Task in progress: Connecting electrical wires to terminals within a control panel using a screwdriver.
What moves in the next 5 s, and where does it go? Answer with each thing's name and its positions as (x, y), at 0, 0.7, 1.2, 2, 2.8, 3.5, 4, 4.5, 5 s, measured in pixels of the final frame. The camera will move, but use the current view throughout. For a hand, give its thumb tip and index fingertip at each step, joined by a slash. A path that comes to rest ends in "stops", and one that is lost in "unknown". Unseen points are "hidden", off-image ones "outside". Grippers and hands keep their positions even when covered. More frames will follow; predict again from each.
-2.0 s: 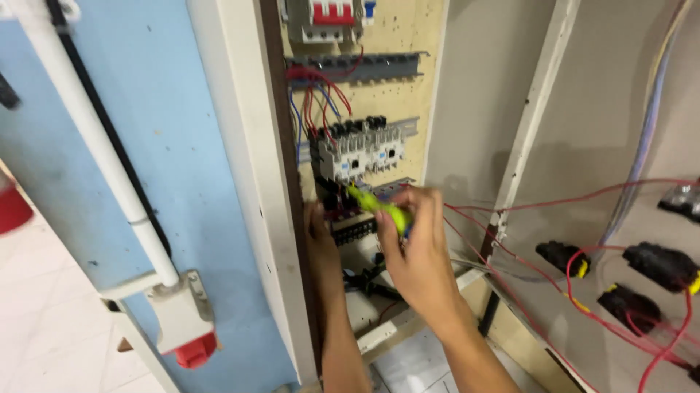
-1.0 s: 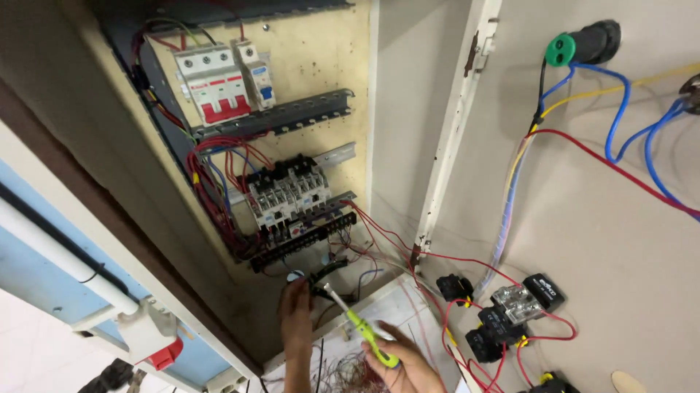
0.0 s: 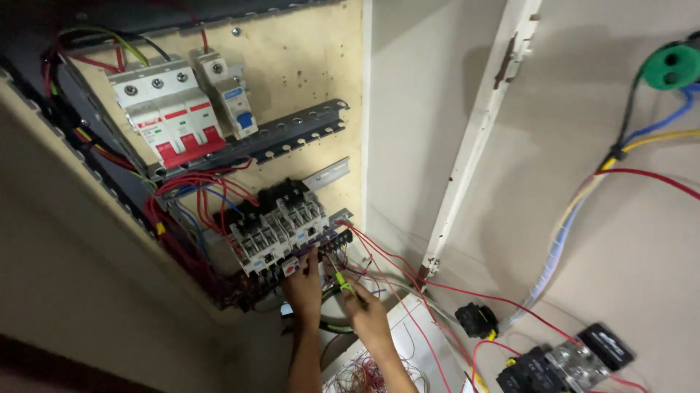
lime-green screwdriver: (342, 282) (341, 278) (340, 282) (348, 280) (350, 278) (350, 280) (350, 276) (352, 281) (359, 278)
left hand: (317, 253)/(314, 257) (317, 252)/(313, 291) (311, 248)/(314, 286) (331, 252)/(320, 245) (325, 250)/(324, 246) (328, 250)/(327, 246) (329, 248)/(330, 246) (330, 255)/(325, 251) (331, 246)/(329, 248)
right hand: (347, 298)/(347, 275) (349, 296)/(346, 274) (361, 308)/(339, 273) (354, 297)/(352, 274) (359, 294)/(355, 273) (354, 294)/(355, 273) (352, 297)/(348, 268) (357, 298)/(354, 273) (364, 296)/(359, 269)

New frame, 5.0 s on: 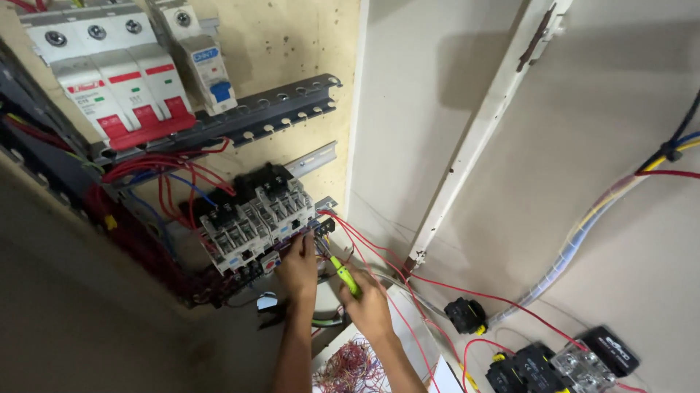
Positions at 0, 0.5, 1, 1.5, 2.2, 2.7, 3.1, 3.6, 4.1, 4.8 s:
lime-green screwdriver: (341, 270) (341, 271) (332, 265) (330, 264) (343, 267) (342, 268) (342, 269) (344, 269) (343, 268) outside
left hand: (311, 235)/(308, 237) (310, 237)/(313, 238) (309, 237)/(311, 235) (306, 238)/(314, 242) (308, 236)/(308, 235) (312, 242)/(314, 251) (317, 232)/(317, 232) (316, 233)/(319, 237) (316, 236)/(320, 239) (442, 327)/(449, 313)
right hand: (347, 288)/(341, 260) (346, 287)/(340, 260) (341, 287)/(337, 256) (343, 288)/(333, 262) (349, 282)/(351, 262) (347, 287)/(346, 262) (346, 284)/(347, 262) (344, 282)/(347, 262) (345, 284)/(348, 267) outside

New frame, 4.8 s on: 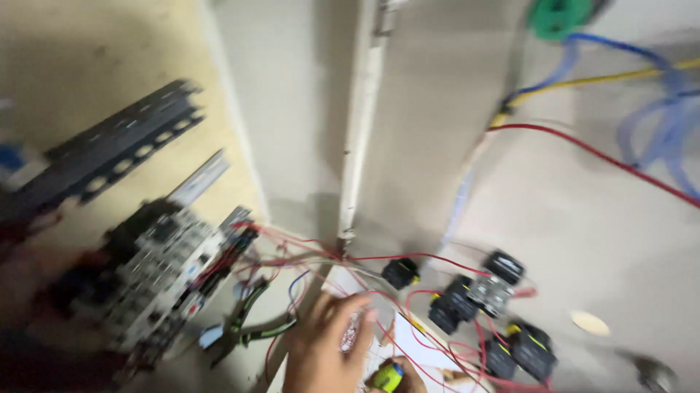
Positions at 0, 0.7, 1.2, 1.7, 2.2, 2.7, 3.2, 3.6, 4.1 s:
lime-green screwdriver: (386, 376) (448, 388) outside (566, 392) outside outside outside (544, 387) (533, 371)
short red jumper wire: (525, 294) (525, 294) (520, 317) (534, 312) (548, 306) (563, 301) (562, 304) stops
left hand: (370, 313)/(372, 298) (507, 226)/(513, 221) (554, 297)/(519, 302) (513, 280)/(529, 292) (605, 309)/(565, 300) (565, 286)/(529, 284) (565, 286)/(559, 286) (561, 286)/(558, 286) (561, 290)/(543, 293)

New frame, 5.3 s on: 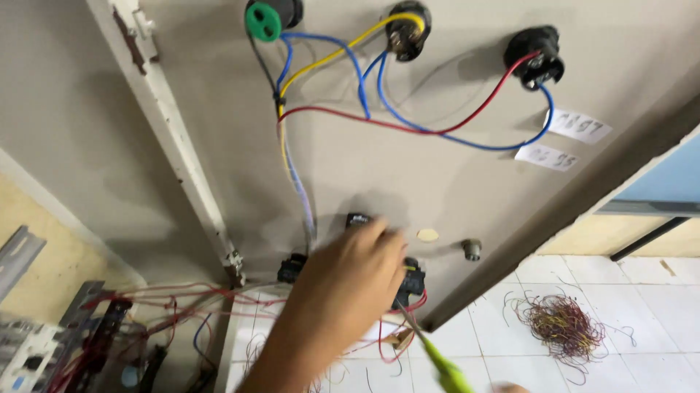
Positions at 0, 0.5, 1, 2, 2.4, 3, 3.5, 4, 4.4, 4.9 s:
lime-green screwdriver: hidden hidden outside (410, 382) (403, 365) (404, 352) (404, 376) (398, 376) (395, 373) (392, 374)
short red jumper wire: hidden (371, 301) (360, 276) (377, 298) (373, 312) (378, 305) (358, 312) (352, 315) stops
left hand: (399, 263)/(393, 255) (377, 343)/(363, 341) (381, 295)/(389, 275) (385, 298)/(387, 305) (382, 294)/(387, 304) (382, 296)/(386, 303) (383, 296)/(385, 308) (382, 295)/(384, 306) (382, 294)/(383, 303) (382, 295)/(379, 309)

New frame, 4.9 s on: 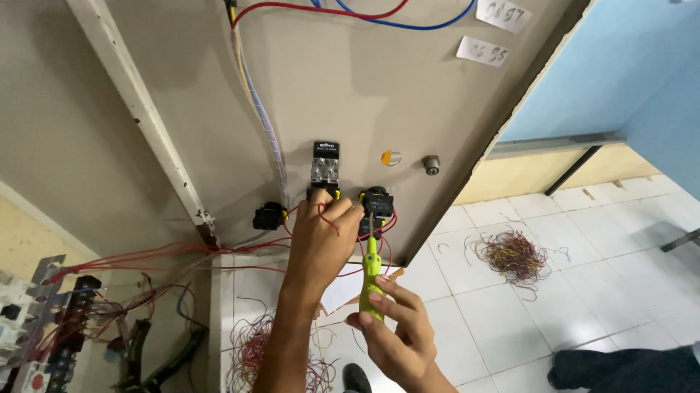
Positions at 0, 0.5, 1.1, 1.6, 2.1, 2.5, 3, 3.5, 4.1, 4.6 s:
lime-green screwdriver: (372, 267) (373, 271) (403, 272) (414, 277) (407, 269) (396, 263) (391, 265) (402, 270) (399, 273) (399, 278)
left hand: (354, 211)/(353, 225) (354, 213)/(353, 228) (313, 287)/(313, 279) (348, 336)/(330, 334) (385, 236)/(380, 220) (400, 229)/(394, 229) (396, 236)/(391, 233) (396, 235)/(390, 238) (394, 240)/(389, 241) (391, 250)/(387, 260)
right hand: (354, 312)/(364, 313) (359, 322)/(370, 325) (404, 302)/(408, 334) (420, 311)/(420, 341) (413, 306)/(409, 334) (379, 306)/(378, 327) (374, 313)/(372, 310) (395, 313)/(406, 323) (392, 323)/(402, 314) (391, 325)/(395, 337)

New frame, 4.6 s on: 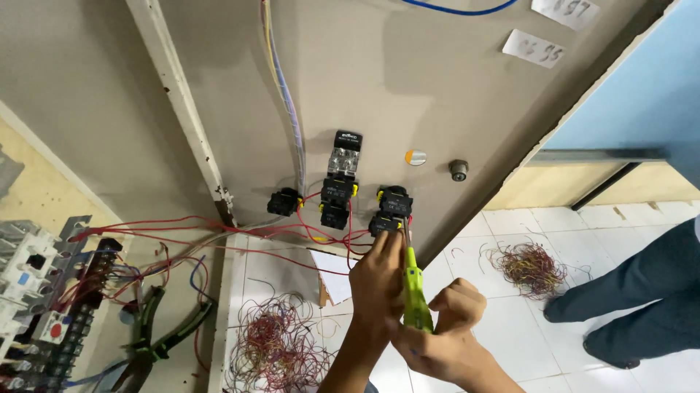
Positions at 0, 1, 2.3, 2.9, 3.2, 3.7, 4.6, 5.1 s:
lime-green screwdriver: (412, 275) (411, 287) (472, 297) (416, 314) (404, 285) (395, 280) (385, 263) (383, 241)
left hand: (406, 246)/(401, 256) (409, 248)/(403, 238) (355, 309)/(356, 272) (358, 247)/(363, 218) (354, 240)/(366, 223) (352, 241)/(364, 222) (356, 236)/(365, 228) (348, 238)/(357, 230)
right hand: (399, 322)/(402, 335) (385, 334)/(393, 342) (493, 332)/(537, 328) (428, 330)/(409, 320) (413, 300)/(399, 273) (403, 291)/(396, 287) (384, 277)/(386, 250) (385, 268)/(383, 263)

